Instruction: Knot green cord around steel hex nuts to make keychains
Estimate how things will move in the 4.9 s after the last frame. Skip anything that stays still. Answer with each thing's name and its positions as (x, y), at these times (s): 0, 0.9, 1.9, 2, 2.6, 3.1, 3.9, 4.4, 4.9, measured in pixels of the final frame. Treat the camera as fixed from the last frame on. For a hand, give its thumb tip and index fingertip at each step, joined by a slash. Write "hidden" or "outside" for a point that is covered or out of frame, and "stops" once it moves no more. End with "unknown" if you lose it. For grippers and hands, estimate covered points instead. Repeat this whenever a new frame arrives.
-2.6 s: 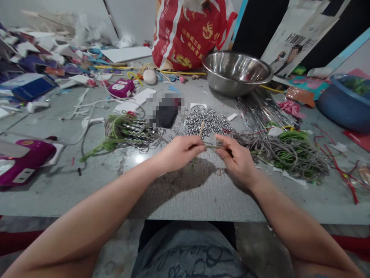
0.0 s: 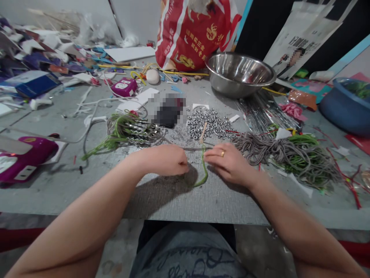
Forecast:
green cord: (201, 183) (207, 190) stops
thin silver wire tie: hidden hidden (252, 106) (255, 108) (275, 131) (239, 142) (217, 163) (215, 157) (207, 155)
left hand: (186, 168)/(175, 176) (186, 140)/(184, 143) (189, 144)/(187, 146) (190, 144)/(187, 146) (194, 142)/(194, 145) (211, 165)/(204, 170) (208, 180)/(208, 186) (203, 142)/(202, 156) (209, 145)/(213, 144)
right hand: (211, 163)/(204, 163) (238, 135)/(234, 136) (256, 125)/(255, 127) (256, 126)/(254, 127) (276, 132)/(271, 131) (236, 143)/(234, 145) (228, 153)/(224, 155) (237, 146)/(232, 145) (210, 169)/(202, 167)

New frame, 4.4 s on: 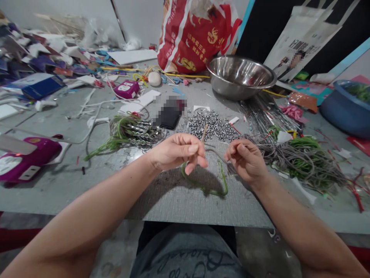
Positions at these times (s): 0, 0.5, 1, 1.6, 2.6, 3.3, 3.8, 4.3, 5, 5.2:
thin silver wire tie: (216, 158) (208, 157) (215, 161) (220, 159) (215, 158) (222, 161) (210, 144) (208, 153) (217, 164) (219, 168)
left hand: (204, 143)/(203, 157) (210, 147)/(214, 146) (213, 166)/(211, 175) (214, 163)/(216, 171) (211, 160)/(217, 162) (217, 169)/(214, 176) (198, 129)/(207, 125) (209, 148)/(212, 136) (210, 168)/(212, 172) (214, 173)/(218, 175)
right hand: (238, 148)/(233, 147) (211, 171)/(203, 169) (218, 161)/(216, 164) (234, 149)/(233, 148) (216, 161)/(213, 164) (229, 147)/(230, 150) (221, 153)/(222, 155) (213, 166)/(209, 166) (219, 155)/(214, 154) (220, 160)/(208, 158)

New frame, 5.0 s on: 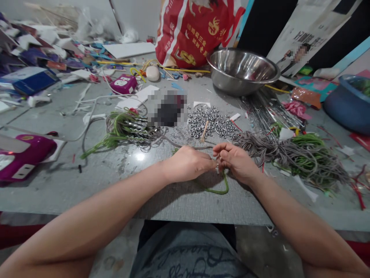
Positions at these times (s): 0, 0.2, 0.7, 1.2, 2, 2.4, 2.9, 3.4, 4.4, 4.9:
thin silver wire tie: (218, 162) (220, 165) (222, 174) (219, 161) (217, 157) (214, 158) (212, 156) (208, 152) (209, 151) (213, 155)
left hand: (210, 166)/(213, 170) (214, 171)/(218, 173) (219, 179)/(221, 177) (218, 156)/(220, 163) (218, 156)/(214, 167) (216, 154)/(211, 166) (211, 157)/(207, 160) (204, 155)/(201, 159) (205, 155)/(203, 159) (214, 155)/(207, 163)
right hand: (220, 152)/(214, 152) (221, 158)/(208, 156) (216, 164)/(200, 162) (219, 154)/(213, 153) (218, 157)/(217, 162) (213, 161)/(215, 163) (212, 155)/(211, 158) (210, 153)/(209, 155) (212, 152)/(207, 154) (212, 154)/(212, 155)

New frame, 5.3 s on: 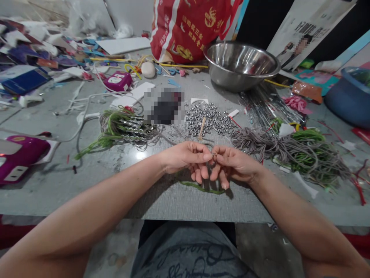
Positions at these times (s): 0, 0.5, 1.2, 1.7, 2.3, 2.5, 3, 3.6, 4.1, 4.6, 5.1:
thin silver wire tie: (213, 158) (214, 157) (214, 157) (214, 158) (211, 147) (208, 148) (207, 151) (211, 152) (209, 151) stops
left hand: (217, 156)/(210, 164) (217, 155)/(209, 165) (219, 156)/(208, 167) (220, 158)/(207, 168) (209, 147)/(204, 154) (201, 149)/(201, 152) (200, 151)/(202, 154) (208, 153)/(207, 155) (204, 152)/(204, 155) (202, 154)/(200, 157) (202, 153)/(201, 158)
right hand: (216, 157)/(212, 160) (216, 159)/(211, 162) (215, 154)/(212, 164) (213, 157)/(210, 166) (213, 149)/(213, 153) (213, 148)/(213, 152) (208, 151)/(208, 154) (211, 151)/(211, 150) (210, 152)/(210, 150) (209, 153)/(210, 155) (210, 150)/(209, 151)

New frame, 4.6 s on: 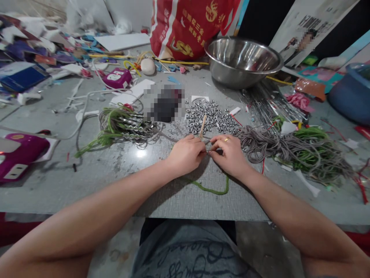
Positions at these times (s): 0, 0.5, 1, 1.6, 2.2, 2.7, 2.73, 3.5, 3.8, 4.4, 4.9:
thin silver wire tie: (208, 151) (207, 149) (211, 147) (212, 147) (213, 153) (214, 155) (215, 155) (215, 153) (216, 154) (211, 149) (213, 150)
left hand: (202, 152)/(201, 155) (203, 152)/(202, 156) (208, 149)/(203, 154) (211, 147)/(207, 151) (216, 150)/(211, 159) (217, 148)/(210, 160) (217, 149)/(210, 160) (219, 149)/(211, 168) (218, 151)/(210, 169) (211, 139)/(211, 158) (214, 142)/(211, 160)
right hand: (210, 151)/(211, 154) (211, 148)/(210, 150) (213, 144)/(214, 151) (213, 144)/(215, 150) (214, 148)/(216, 156) (219, 148)/(215, 158) (218, 149)/(215, 159) (217, 152)/(221, 162) (218, 154)/(222, 165) (216, 150)/(215, 156) (216, 151)/(215, 159)

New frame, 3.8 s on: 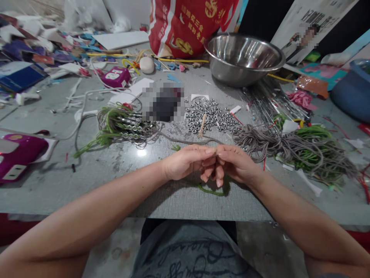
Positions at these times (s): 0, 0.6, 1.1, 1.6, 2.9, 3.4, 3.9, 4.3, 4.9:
green cord: (207, 192) (207, 192) (207, 192) (207, 192) (207, 192) (211, 193) (218, 152) (213, 146) (218, 131)
thin silver wire tie: (216, 154) (211, 149) (213, 149) (214, 154) (223, 145) (226, 142) (218, 150) (218, 154) (212, 160)
left hand: (218, 151)/(210, 170) (211, 138)/(211, 157) (214, 142)/(211, 160) (219, 149)/(207, 163) (201, 131)/(201, 134) (207, 181)/(203, 173) (210, 157)/(207, 163) (210, 145)/(203, 151) (201, 143)/(196, 147)
right hand: (218, 153)/(222, 164) (216, 150)/(215, 156) (217, 150)/(215, 159) (216, 149)/(219, 163) (229, 140)/(226, 147) (232, 133)/(228, 138) (228, 146)/(225, 153) (223, 148)/(224, 158) (244, 124)/(246, 133)

